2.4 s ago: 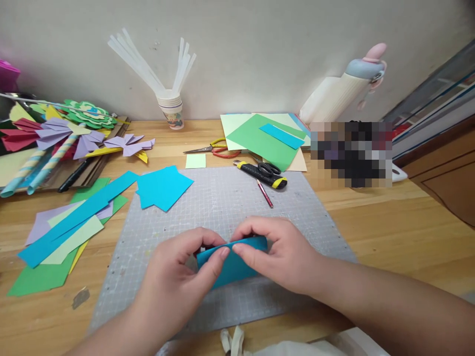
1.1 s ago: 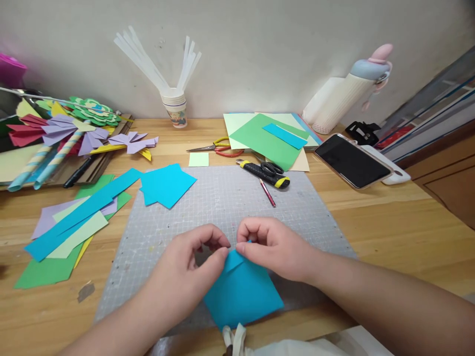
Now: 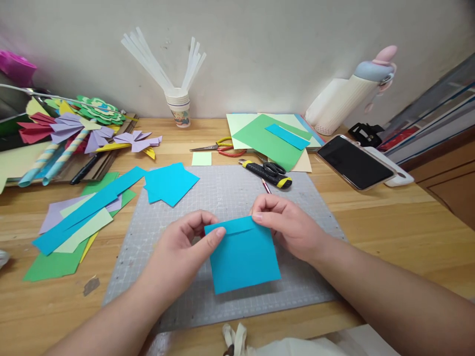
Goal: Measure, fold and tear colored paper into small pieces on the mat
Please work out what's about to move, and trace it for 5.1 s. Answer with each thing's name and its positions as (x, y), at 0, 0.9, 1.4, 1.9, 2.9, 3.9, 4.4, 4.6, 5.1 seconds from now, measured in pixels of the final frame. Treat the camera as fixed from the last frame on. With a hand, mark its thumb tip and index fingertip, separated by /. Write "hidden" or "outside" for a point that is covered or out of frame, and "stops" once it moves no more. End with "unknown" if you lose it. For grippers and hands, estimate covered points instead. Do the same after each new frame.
blue paper square: (243, 257) (231, 248) (232, 243) (246, 259) (244, 239) (244, 221) (244, 221) (246, 223) (245, 219)
short narrow blue paper strip: (230, 226) (228, 219) (227, 215) (219, 241) (220, 237) (221, 227) (217, 221) (219, 225) (220, 220)
left hand: (224, 227)/(219, 228) (219, 232)/(215, 245) (213, 216)/(207, 221) (226, 229)/(225, 228) (210, 233)/(222, 210) (214, 224)/(221, 212) (211, 234)/(221, 217) (209, 236)/(222, 218) (212, 239)/(222, 233)
right hand: (253, 215)/(260, 220) (267, 222)/(263, 228) (242, 225)/(236, 226) (241, 233)/(246, 238) (261, 212)/(255, 211) (255, 197)/(250, 194) (261, 207)/(256, 203) (263, 209)/(257, 204) (264, 216)/(261, 208)

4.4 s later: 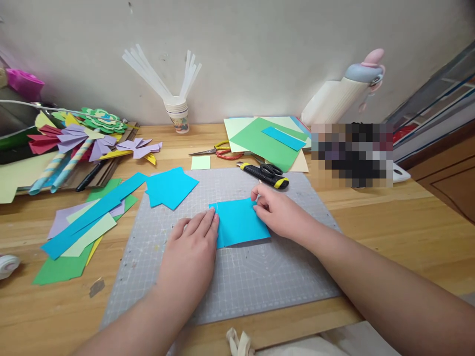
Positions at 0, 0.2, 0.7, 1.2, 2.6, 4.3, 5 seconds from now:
blue paper square: (243, 222) (245, 223) (243, 220) (245, 221) (239, 204) (228, 200) (240, 200)
short narrow blue paper strip: (216, 222) (217, 226) (218, 221) (219, 221) (204, 218) (116, 196) (116, 196)
stack of blue paper squares: (171, 188) (171, 188) (171, 188) (171, 188) (171, 188) (229, 202) (240, 200)
left hand: (210, 235)/(220, 218) (209, 237)/(221, 219) (212, 240)/(222, 234) (210, 251)/(223, 233) (197, 203)/(192, 199) (209, 176)/(209, 182) (232, 212)/(217, 174)
right hand: (259, 208)/(254, 204) (261, 210)/(255, 205) (262, 216)/(259, 209) (265, 221)/(260, 216) (257, 200)/(256, 195) (246, 207)/(247, 191) (246, 203)/(246, 192)

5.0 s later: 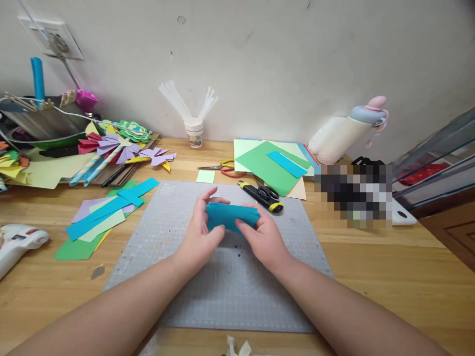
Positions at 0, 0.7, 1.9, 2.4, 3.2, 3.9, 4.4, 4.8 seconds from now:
blue paper square: (230, 217) (236, 221) (232, 224) (249, 211) (237, 213) stops
stack of blue paper squares: (230, 217) (236, 221) (232, 223) (249, 211) (237, 213) stops
small pale green paper square: (206, 176) (206, 176) (207, 174) (227, 207) (225, 217) stops
left hand: (221, 227)/(215, 190) (222, 235)/(223, 200) (212, 176)/(208, 171) (227, 204)/(227, 205) (223, 219)/(226, 215) (215, 225)/(218, 220) (214, 226)/(216, 217) (213, 223)/(213, 221)
right hand: (235, 221)/(238, 211) (233, 228)/(233, 224) (235, 228)/(234, 226) (245, 211)/(240, 206) (241, 222)/(237, 214) (240, 225)/(239, 212) (237, 224)/(239, 214) (236, 224)/(237, 217)

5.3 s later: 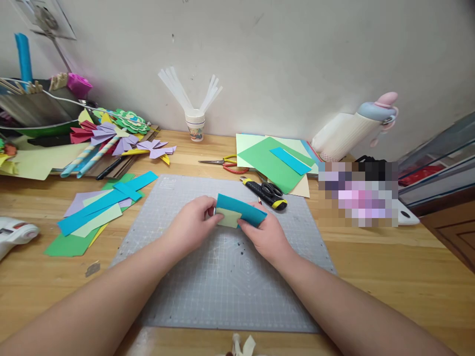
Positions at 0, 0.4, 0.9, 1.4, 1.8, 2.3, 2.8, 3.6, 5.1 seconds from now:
blue paper square: (240, 210) (239, 191) (231, 211) (229, 210) (244, 187) (239, 206) (238, 211) (199, 174) (195, 171)
stack of blue paper squares: (240, 210) (239, 191) (231, 211) (229, 210) (244, 187) (239, 206) (238, 211) (199, 174) (195, 171)
small pale green paper square: (228, 219) (236, 208) (235, 218) (235, 218) (242, 206) (227, 214) (226, 218) (191, 182) (186, 175)
left hand: (221, 216)/(216, 219) (230, 208)/(227, 205) (223, 220)/(217, 220) (224, 220)/(219, 220) (229, 207)/(222, 194) (220, 211)/(215, 215) (218, 217)/(211, 220) (191, 186)/(178, 186) (194, 171)/(186, 153)
right hand: (240, 218)/(240, 214) (241, 214)/(239, 218) (245, 219)/(244, 224) (242, 221)/(241, 221) (246, 209)/(248, 214) (243, 216)/(244, 210) (241, 222)/(242, 220) (240, 221)/(237, 217) (240, 226)/(232, 218)

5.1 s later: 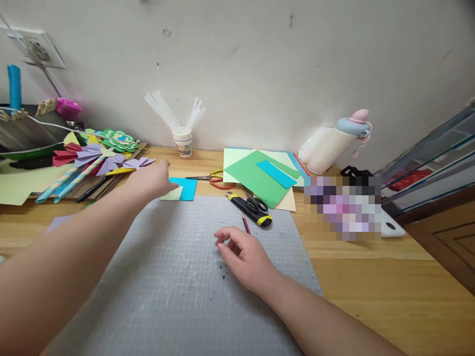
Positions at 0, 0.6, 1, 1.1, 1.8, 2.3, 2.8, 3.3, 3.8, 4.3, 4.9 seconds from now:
green paper sheet: (260, 177) (260, 174) (257, 166) (257, 170) (248, 160) (247, 160) (246, 162) (247, 162) (248, 162) (248, 167) (248, 169)
wide blue paper strip: (276, 174) (276, 174) (275, 167) (276, 170) (263, 162) (261, 164) (260, 164) (261, 163) (262, 162) (263, 165) (262, 166)
left hand: (180, 190)/(172, 172) (233, 174)/(235, 164) (223, 172)/(226, 164) (223, 172)/(227, 164) (230, 169)/(227, 159) (221, 169)/(215, 158) (228, 176)/(223, 160) (227, 177)/(224, 160) (228, 177)/(224, 160) (226, 178)/(226, 161) (227, 179)/(230, 163)
right hand: (222, 249)/(214, 240) (288, 193)/(270, 181) (289, 183)/(273, 173) (289, 191)/(272, 179) (251, 178)/(249, 168) (253, 180)/(248, 174) (255, 180)/(249, 180) (254, 178)/(258, 183) (254, 179)/(258, 182) (257, 188)/(248, 174) (255, 190)/(245, 174)

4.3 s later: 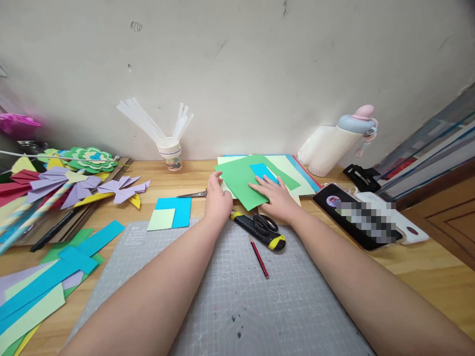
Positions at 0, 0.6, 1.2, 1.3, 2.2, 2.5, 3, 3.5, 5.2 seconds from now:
green paper sheet: (249, 179) (249, 181) (250, 180) (250, 179) (266, 169) (267, 169) (266, 168) (255, 171) (264, 171)
left hand: (226, 194)/(223, 174) (227, 195)/(229, 176) (230, 195)/(232, 178) (232, 195)/(233, 179) (219, 190)/(221, 178) (224, 193)/(232, 190) (225, 193)/(234, 183) (227, 195)/(237, 179) unknown
right hand: (261, 201)/(249, 186) (259, 203)/(246, 186) (261, 199)/(246, 186) (260, 199)/(246, 186) (253, 183)/(258, 183) (256, 181)/(257, 183) (253, 185)/(252, 181) stops

